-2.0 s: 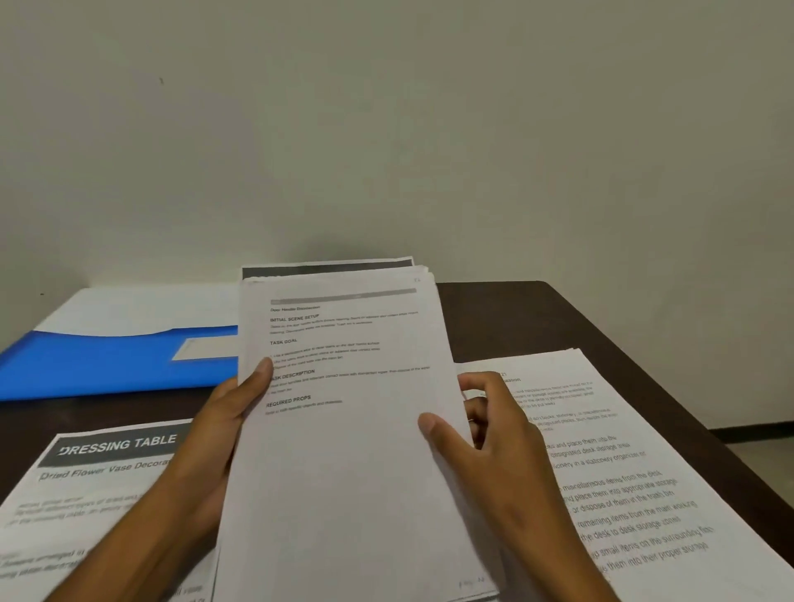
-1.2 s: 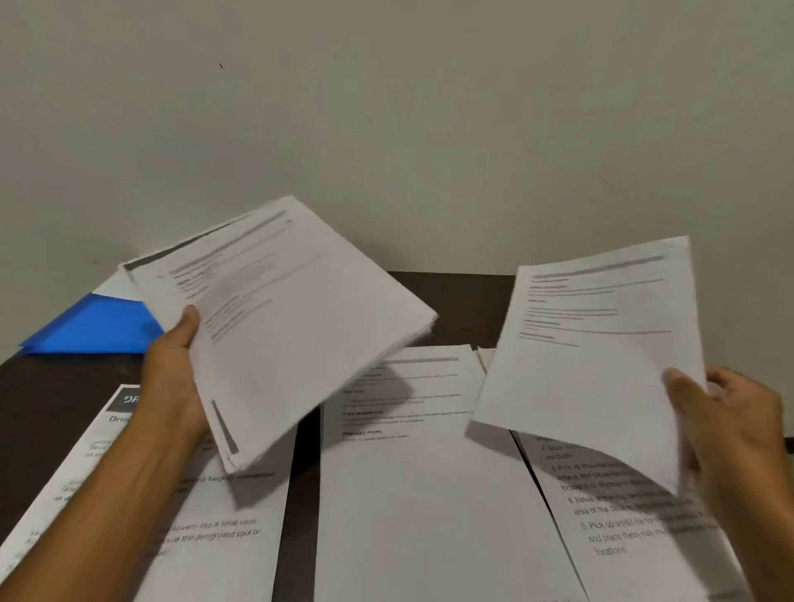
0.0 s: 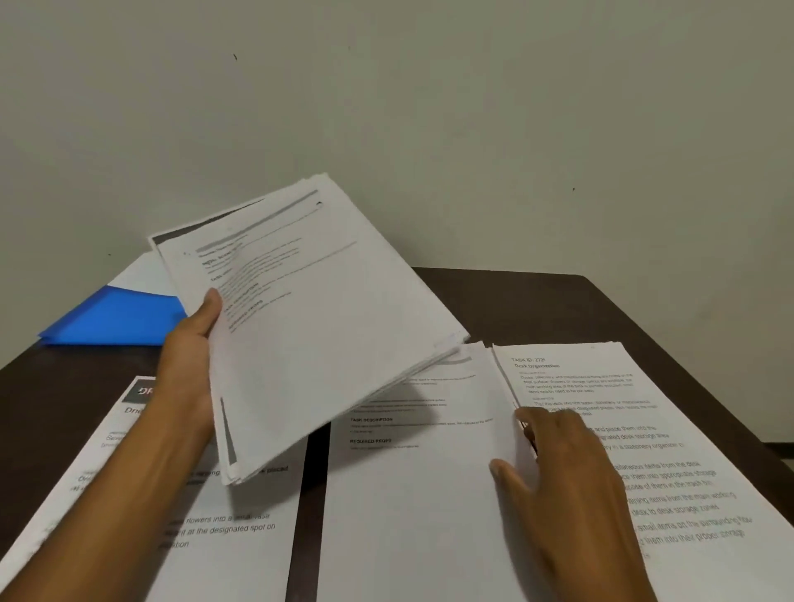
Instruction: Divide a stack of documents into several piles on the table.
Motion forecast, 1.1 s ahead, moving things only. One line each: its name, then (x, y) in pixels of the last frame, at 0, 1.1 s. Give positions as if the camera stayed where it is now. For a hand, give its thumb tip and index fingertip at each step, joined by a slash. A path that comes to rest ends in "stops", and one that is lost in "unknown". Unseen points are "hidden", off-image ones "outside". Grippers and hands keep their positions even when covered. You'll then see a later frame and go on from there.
stack of printed documents: (304, 317) (391, 390)
plain sheet with thin grey header (door handle): (422, 478) (415, 552)
plain sheet with thin grey header (table cleaning): (310, 320) (393, 392)
left hand: (227, 289)/(257, 286) (321, 315)/(330, 311)
right hand: (492, 461)/(517, 410) (482, 400)/(485, 370)

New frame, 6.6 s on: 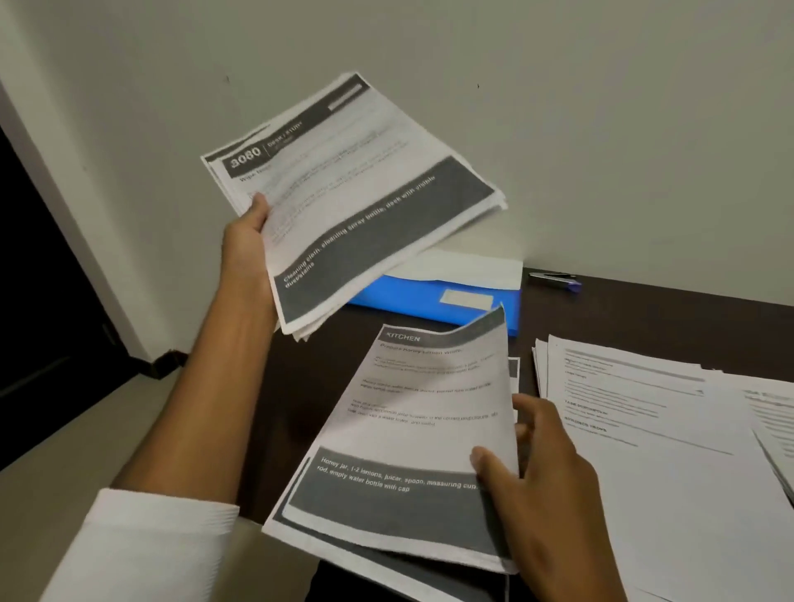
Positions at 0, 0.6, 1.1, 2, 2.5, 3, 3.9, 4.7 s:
stack of printed documents: (347, 199) (498, 305) (546, 375) (501, 319) (377, 240) (326, 222) (539, 375) (552, 396)
Kitchen sheet with dark bands: (416, 441) (363, 385) (363, 385) (363, 385) (363, 385) (363, 385) hidden hidden
3080 Wipe Desk sheet: (354, 201) (487, 311) (517, 386) (549, 383) (723, 344) (477, 388) (341, 420) (341, 420)
1573 Peel the Onion Skin sheet: hidden hidden hidden (504, 299) (374, 250) (322, 228) (539, 381) (573, 408)
left hand: (266, 202)/(297, 204) (430, 252)/(447, 255) (493, 302)/(508, 303) (506, 315)/(523, 319) (335, 252)/(363, 260) (272, 257)/(296, 261) (463, 294)/(467, 297) (501, 326)/(512, 322)
right hand: (471, 443)/(502, 395) (688, 416)/(661, 419) (654, 399)/(682, 372) (687, 405)/(696, 391) outside/(786, 415) (566, 389)/(568, 415) (704, 418)/(664, 430) (683, 420)/(678, 404)

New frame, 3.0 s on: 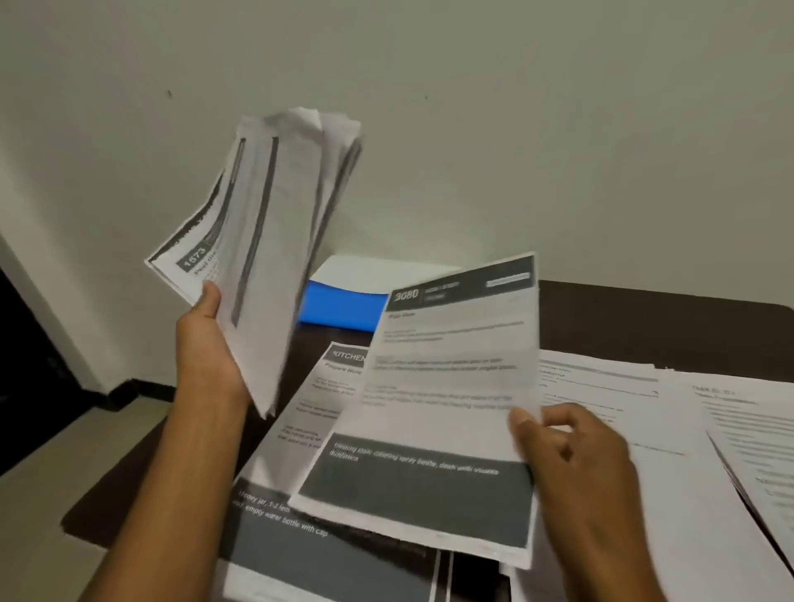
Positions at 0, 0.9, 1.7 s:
stack of printed documents: (267, 242) (496, 389) (509, 410)
3080 Wipe Desk sheet: (440, 403) (300, 448) (300, 448)
1573 Peel the Onion Skin sheet: (263, 248) (496, 395) (529, 422)
left hand: (208, 283)/(236, 285) (413, 311)/(421, 313) (455, 341)/(467, 336)
right hand: (518, 406)/(522, 432) (653, 427)/(614, 443) (635, 428)/(629, 412)

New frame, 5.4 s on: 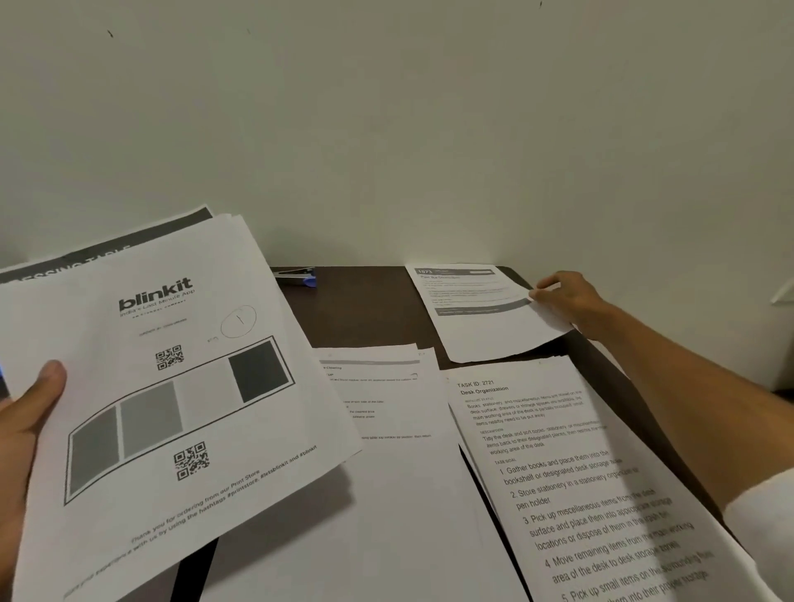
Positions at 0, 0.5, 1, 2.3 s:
stack of printed documents: hidden hidden (104, 360) (298, 360)
blinkit sheet with QR codes: hidden hidden (117, 370) (306, 371)
right hand: (532, 292)/(540, 292) (409, 350)/(403, 329) (379, 370)/(373, 356) (384, 358)/(384, 329)

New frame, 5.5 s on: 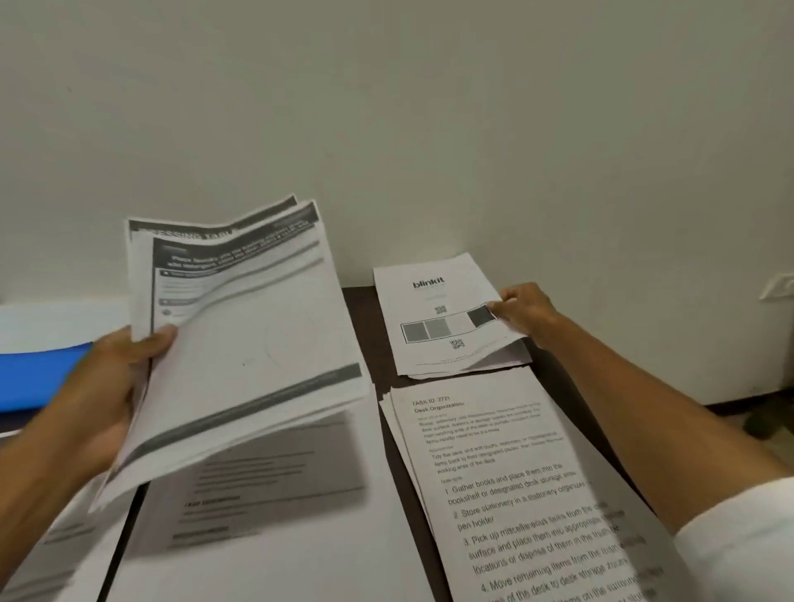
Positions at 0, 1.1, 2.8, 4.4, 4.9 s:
stack of printed documents: (236, 341) (238, 435) (255, 358) hidden hidden
laundry instruction sheet with dark stripes: (242, 341) (301, 346) (406, 327) stops
Dehumidifier Box Replacement sheet: hidden (234, 495) (284, 388) hidden hidden
left hand: (178, 329)/(201, 323) (195, 345)/(218, 339) (175, 338)/(198, 331) unknown
right hand: (490, 308)/(497, 315) (371, 354)/(371, 343) (436, 321)/(427, 322) unknown

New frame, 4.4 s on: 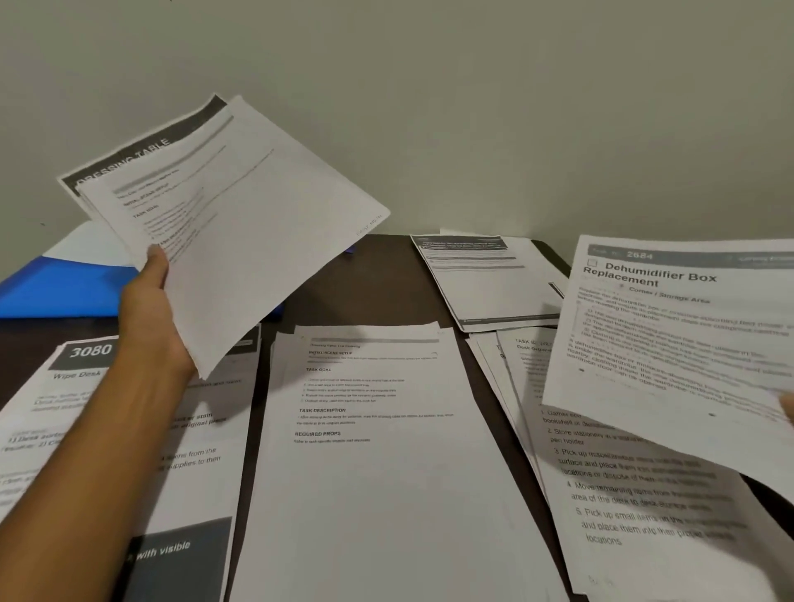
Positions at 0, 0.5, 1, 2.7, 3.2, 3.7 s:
stack of printed documents: hidden hidden (249, 273) (336, 341) (265, 305) (196, 270)
Dehumidifier Box Replacement sheet: hidden hidden (363, 477) hidden (280, 455) hidden
plain sheet with thin grey header (marker pen): hidden hidden (255, 281) (358, 356) (406, 410) (366, 442)

